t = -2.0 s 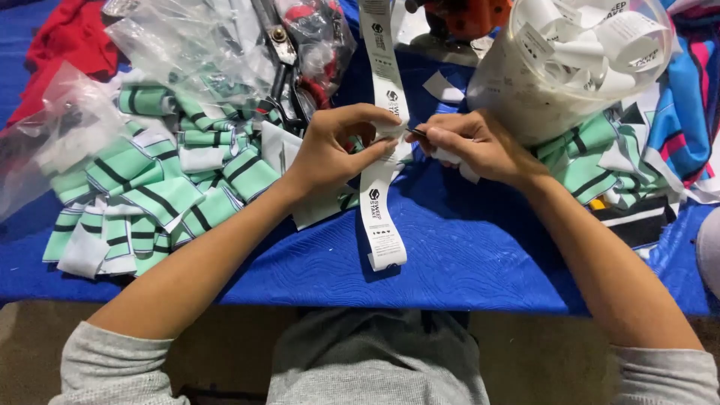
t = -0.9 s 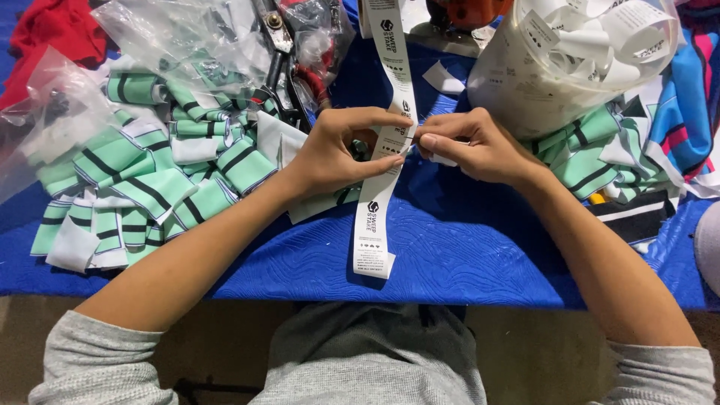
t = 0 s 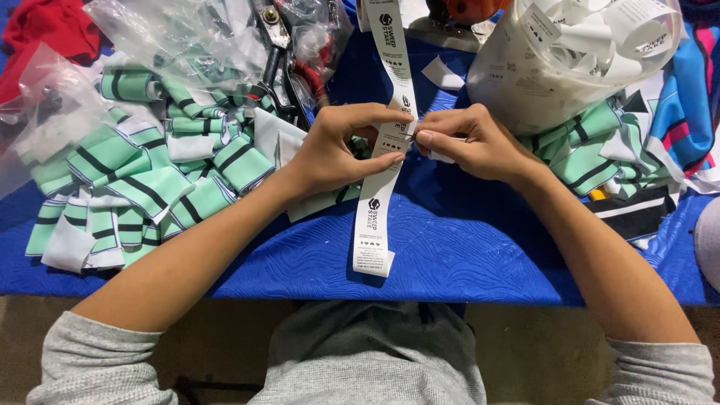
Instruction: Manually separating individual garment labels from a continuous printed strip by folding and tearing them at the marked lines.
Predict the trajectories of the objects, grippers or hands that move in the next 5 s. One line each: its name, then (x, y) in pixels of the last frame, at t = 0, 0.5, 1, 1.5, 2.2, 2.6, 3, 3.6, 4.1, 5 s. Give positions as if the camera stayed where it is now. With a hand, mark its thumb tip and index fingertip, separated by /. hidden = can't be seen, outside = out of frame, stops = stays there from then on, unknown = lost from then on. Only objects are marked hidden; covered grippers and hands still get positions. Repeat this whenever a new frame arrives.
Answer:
white printed label strip: (396, 128) (397, 128) (393, 125) (426, 151) (386, 121) (396, 130) (399, 133) stops
thread snips wrapped in white cloth: (439, 147) (439, 147) (453, 142) (472, 121) (449, 149) (442, 156) (440, 158) stops
left hand: (401, 156)/(416, 113) (401, 157)/(416, 111) (402, 153)/(412, 101) (426, 222)/(447, 183) (394, 140)/(401, 103) (402, 156)/(414, 114) (404, 164)/(418, 119) stops
right hand: (417, 137)/(403, 138) (417, 136)/(401, 138) (447, 125)/(420, 135) (496, 88)/(435, 111) (431, 133)/(410, 133) (422, 146)/(403, 154) (420, 147)/(416, 169) (416, 149)/(413, 169) (417, 150)/(423, 179) (417, 151)/(417, 175)

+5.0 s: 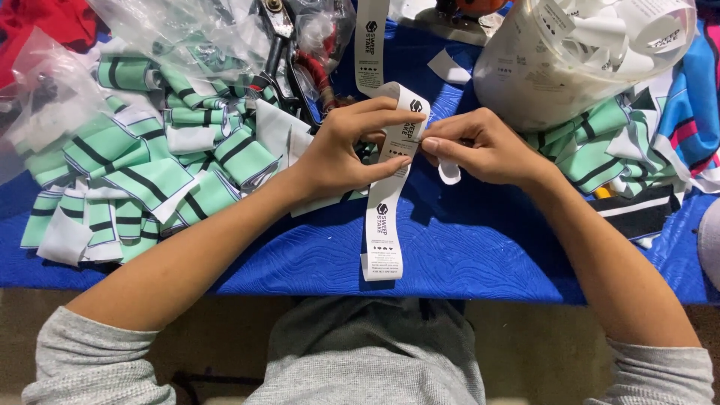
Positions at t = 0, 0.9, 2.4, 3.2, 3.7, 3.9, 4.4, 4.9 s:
white printed label strip: (405, 130) (406, 130) (408, 132) (412, 105) stops
right hand: (422, 145)/(421, 169) (421, 144)/(411, 159) (416, 143)/(418, 168) (424, 136)/(416, 149) (420, 143)/(405, 143) stops

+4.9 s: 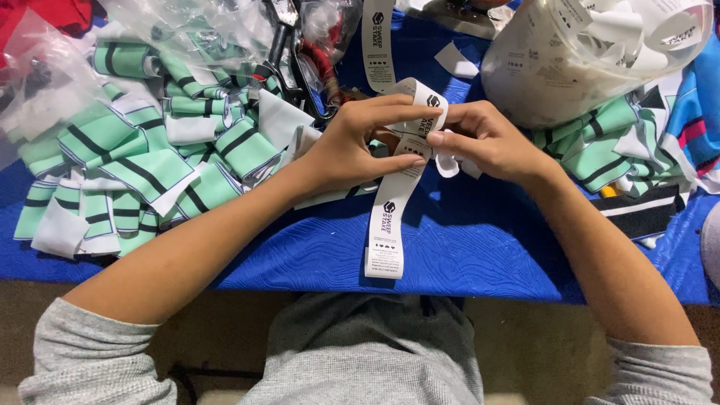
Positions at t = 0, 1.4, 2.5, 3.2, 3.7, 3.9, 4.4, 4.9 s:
white printed label strip: (425, 99) (425, 99) (417, 90) (391, 47) stops
thread snips wrapped in white cloth: (446, 153) (449, 153) (452, 149) (474, 125) stops
short white label piece: hidden hidden (390, 203) (403, 179) (425, 108) (414, 136) (437, 117) (436, 121)
left hand: (421, 159)/(440, 108) (421, 160)/(440, 107) (423, 153)/(438, 93) (419, 122)/(420, 64) (416, 129)/(410, 124) (405, 123)/(411, 122) (418, 127)/(425, 111) (414, 117)/(419, 124)
right hand: (425, 139)/(407, 135) (429, 139)/(408, 133) (429, 129)/(417, 137) (413, 129)/(424, 124) (451, 91)/(487, 58) (405, 158)/(430, 80) (422, 123)/(441, 117) (431, 120)/(431, 110)

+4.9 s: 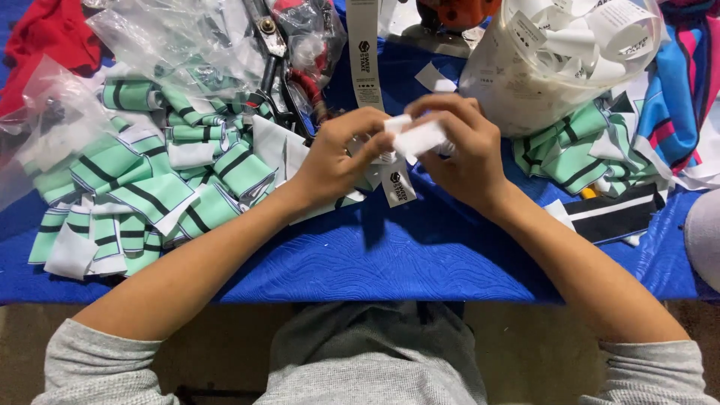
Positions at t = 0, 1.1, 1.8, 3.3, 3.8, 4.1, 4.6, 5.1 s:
white printed label strip: (366, 77) (366, 77) (366, 77) (366, 77) (366, 77) (366, 77) (390, 61) (387, 72)
thread snips wrapped in white cloth: (432, 139) (432, 139) (432, 139) (432, 139) (432, 139) (432, 139) (440, 139) (461, 129)
short white label piece: (416, 136) (400, 130) (396, 135) (593, 7) (484, 15) hidden hidden hidden
left hand: (394, 133)/(401, 139) (408, 155)/(409, 129) (392, 133)/(395, 109) (444, 140)/(448, 99) (481, 49)/(486, 22) (411, 74)/(453, 12) (385, 170)/(377, 160) (403, 168)/(382, 123)
right hand: (413, 135)/(411, 126) (407, 144)/(420, 136) (394, 158)/(405, 136) (613, 9)/outside (512, 39)/(525, 37) (529, 25)/(552, 58) (448, 161)/(454, 132) (411, 149)/(415, 152)

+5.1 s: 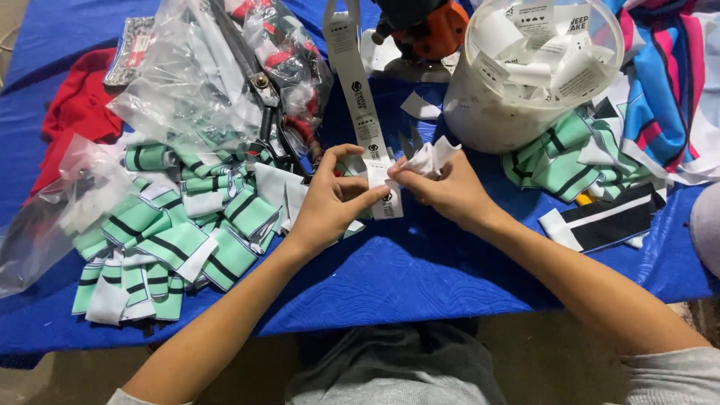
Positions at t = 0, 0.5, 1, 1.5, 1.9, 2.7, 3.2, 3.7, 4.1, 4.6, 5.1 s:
white printed label strip: (361, 110) (365, 120) (367, 134) (357, 128) (353, 134) (362, 152) (362, 162) (369, 165) stops
thread snips wrapped in white cloth: (425, 158) (420, 164) (416, 197) (404, 180) (394, 190) (402, 214) (399, 224) (395, 227) (389, 229) stops
left hand: (386, 193)/(363, 153) (388, 203)/(374, 151) (380, 181)/(373, 147) (367, 173)/(365, 144) (362, 177)/(358, 145) (365, 206)/(372, 179) (368, 222)/(375, 193) (369, 224)/(378, 191) stops
right hand: (391, 174)/(395, 176) (396, 186)/(402, 182) (392, 222)/(403, 219) (397, 166)/(399, 195) (403, 166)/(396, 191) (398, 203)/(378, 194) (394, 216)/(376, 217) (386, 216)/(398, 240) (382, 216)/(408, 243) (382, 217)/(403, 243) (382, 219)/(402, 244)

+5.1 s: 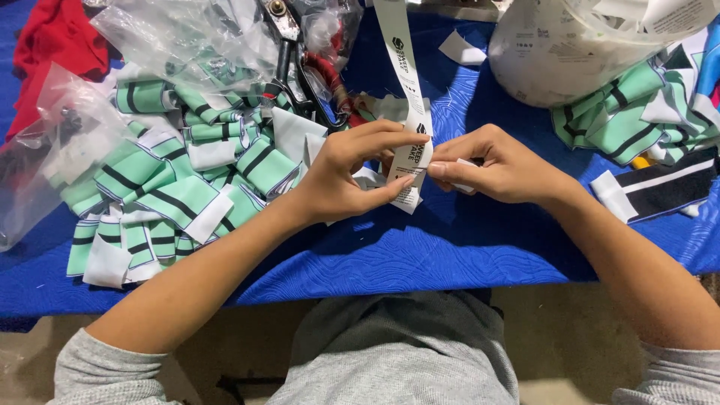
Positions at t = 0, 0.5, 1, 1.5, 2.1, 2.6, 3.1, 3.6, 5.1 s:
right hand: (424, 170)/(445, 200) (424, 170)/(441, 197) (428, 172)/(429, 194) (427, 171)/(418, 185) (421, 172)/(440, 195) (419, 172)/(441, 197) (416, 170)/(441, 196) (416, 170)/(441, 197) (413, 170)/(435, 198)

